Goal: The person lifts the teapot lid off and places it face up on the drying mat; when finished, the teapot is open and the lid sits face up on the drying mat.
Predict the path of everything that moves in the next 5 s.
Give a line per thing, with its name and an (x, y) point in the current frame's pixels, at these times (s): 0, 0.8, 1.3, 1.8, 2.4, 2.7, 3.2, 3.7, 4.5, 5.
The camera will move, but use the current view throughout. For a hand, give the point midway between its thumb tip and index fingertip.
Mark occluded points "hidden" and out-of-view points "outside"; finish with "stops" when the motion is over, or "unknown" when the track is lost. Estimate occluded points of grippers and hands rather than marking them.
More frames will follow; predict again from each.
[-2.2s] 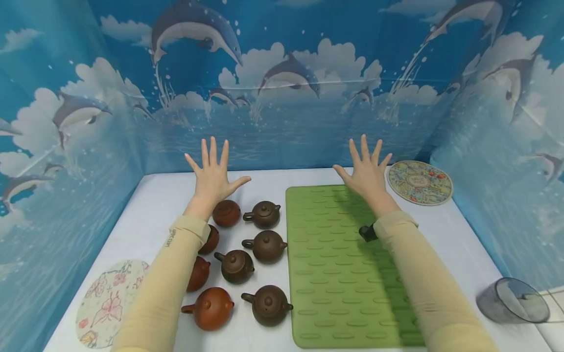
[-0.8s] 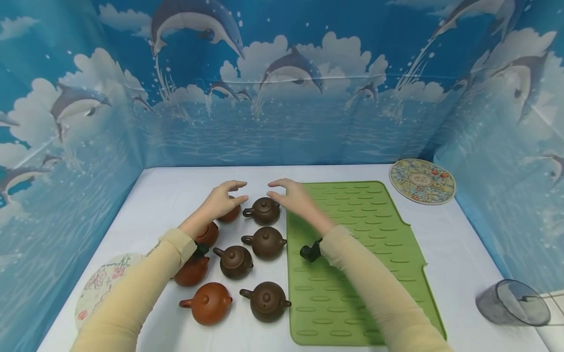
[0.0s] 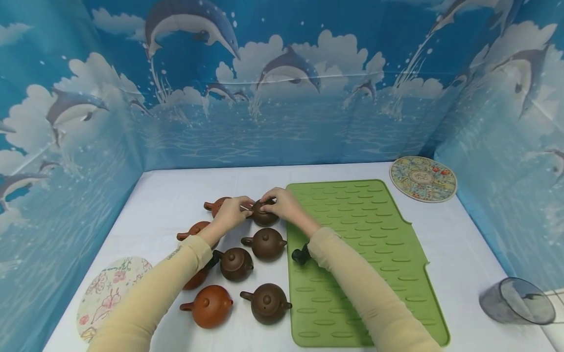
small dark brown teapot lid: (264, 206) (281, 188) (309, 190) (320, 199) stops
left hand: (262, 208) (263, 210) (262, 211) (262, 210) (262, 210) (262, 210) (262, 209) (261, 227) (260, 235) (261, 235)
right hand: (269, 206) (291, 185) (321, 186) (331, 191) (330, 194) (331, 194) (333, 195) (307, 203) (268, 236) (269, 236)

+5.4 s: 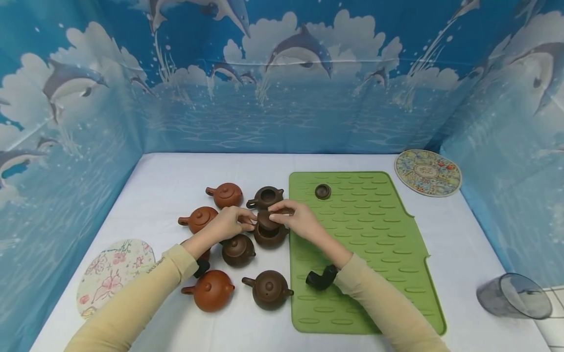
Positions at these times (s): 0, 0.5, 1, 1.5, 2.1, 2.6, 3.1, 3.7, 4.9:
dark brown teapot lid: (268, 219) (279, 212) (311, 202) (332, 214) stops
left hand: (263, 225) (264, 224) (265, 224) (265, 224) (265, 224) (267, 222) (267, 259) (265, 281) (267, 282)
right hand: (277, 215) (290, 206) (323, 196) (342, 207) (342, 208) (345, 205) (324, 224) (281, 274) (278, 283)

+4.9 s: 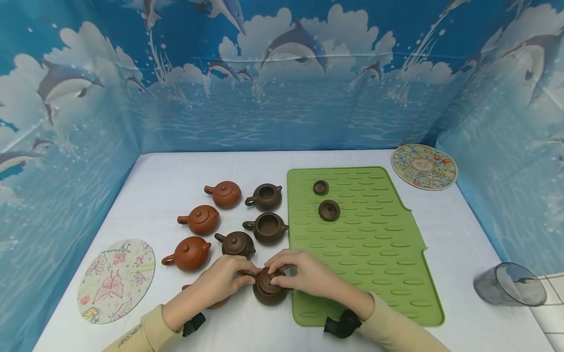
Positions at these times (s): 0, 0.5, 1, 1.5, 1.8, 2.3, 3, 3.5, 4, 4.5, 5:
dark brown teapot lid: (269, 281) (293, 255) (323, 239) (337, 243) (334, 244) (331, 243) stops
dark brown teapot lid: (235, 242) (235, 242) (235, 242) (235, 242) (235, 242) (235, 242) (235, 242) (235, 242) (235, 243) (235, 240) (280, 208)
left hand: (267, 278) (267, 278) (267, 278) (267, 278) (267, 278) (267, 277) (237, 229) (236, 236) stops
right hand: (278, 278) (303, 251) (329, 230) (339, 236) (335, 239) (336, 236) (292, 224) (243, 237) (239, 242) (243, 237) (290, 204)

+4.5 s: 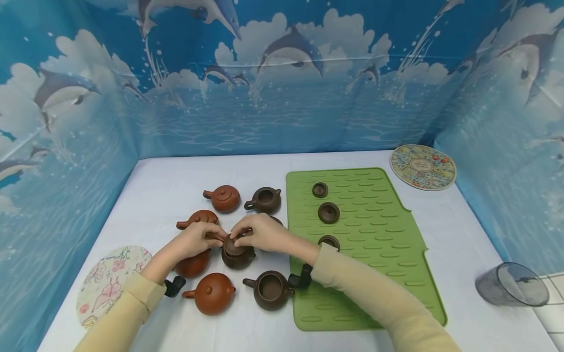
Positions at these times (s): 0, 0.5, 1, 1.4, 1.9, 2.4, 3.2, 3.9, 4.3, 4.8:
dark brown teapot lid: (234, 244) (279, 211) (331, 182) (351, 181) (347, 190) stops
left hand: (233, 242) (235, 242) (235, 241) (235, 242) (235, 241) (234, 240) (217, 290) (208, 288) stops
right hand: (242, 242) (289, 207) (342, 176) (363, 174) (358, 182) (359, 179) (259, 258) (215, 290) (215, 290) (222, 280)

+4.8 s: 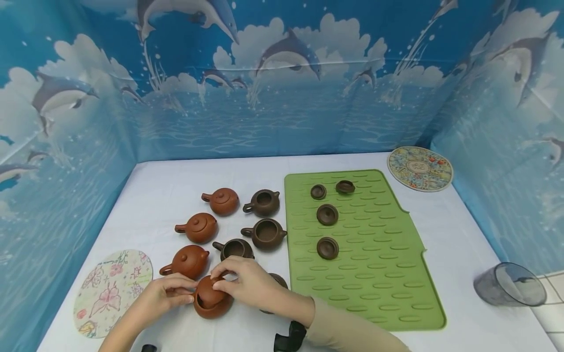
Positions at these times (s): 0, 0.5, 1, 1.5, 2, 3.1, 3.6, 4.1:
red clay teapot lid: (211, 289) (272, 255) (315, 231) (361, 206) (353, 213) stops
left hand: (207, 294) (208, 293) (208, 293) (207, 293) (208, 292) (184, 256) (188, 257) (187, 261)
right hand: (221, 283) (282, 248) (324, 222) (371, 195) (365, 203) (315, 199) (219, 229) (191, 252)

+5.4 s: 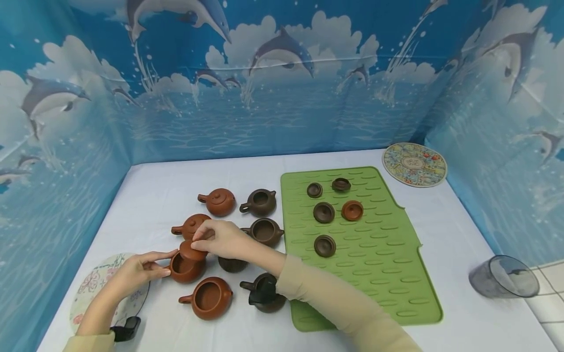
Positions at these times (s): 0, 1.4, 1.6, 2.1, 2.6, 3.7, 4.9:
red clay teapot lid: (193, 250) (357, 224) (360, 234) (356, 242) stops
left hand: (181, 264) (182, 264) (182, 264) (182, 264) (183, 264) (202, 225) (201, 226)
right hand: (203, 244) (368, 215) (370, 226) (367, 233) (361, 229) (217, 208) (202, 225)

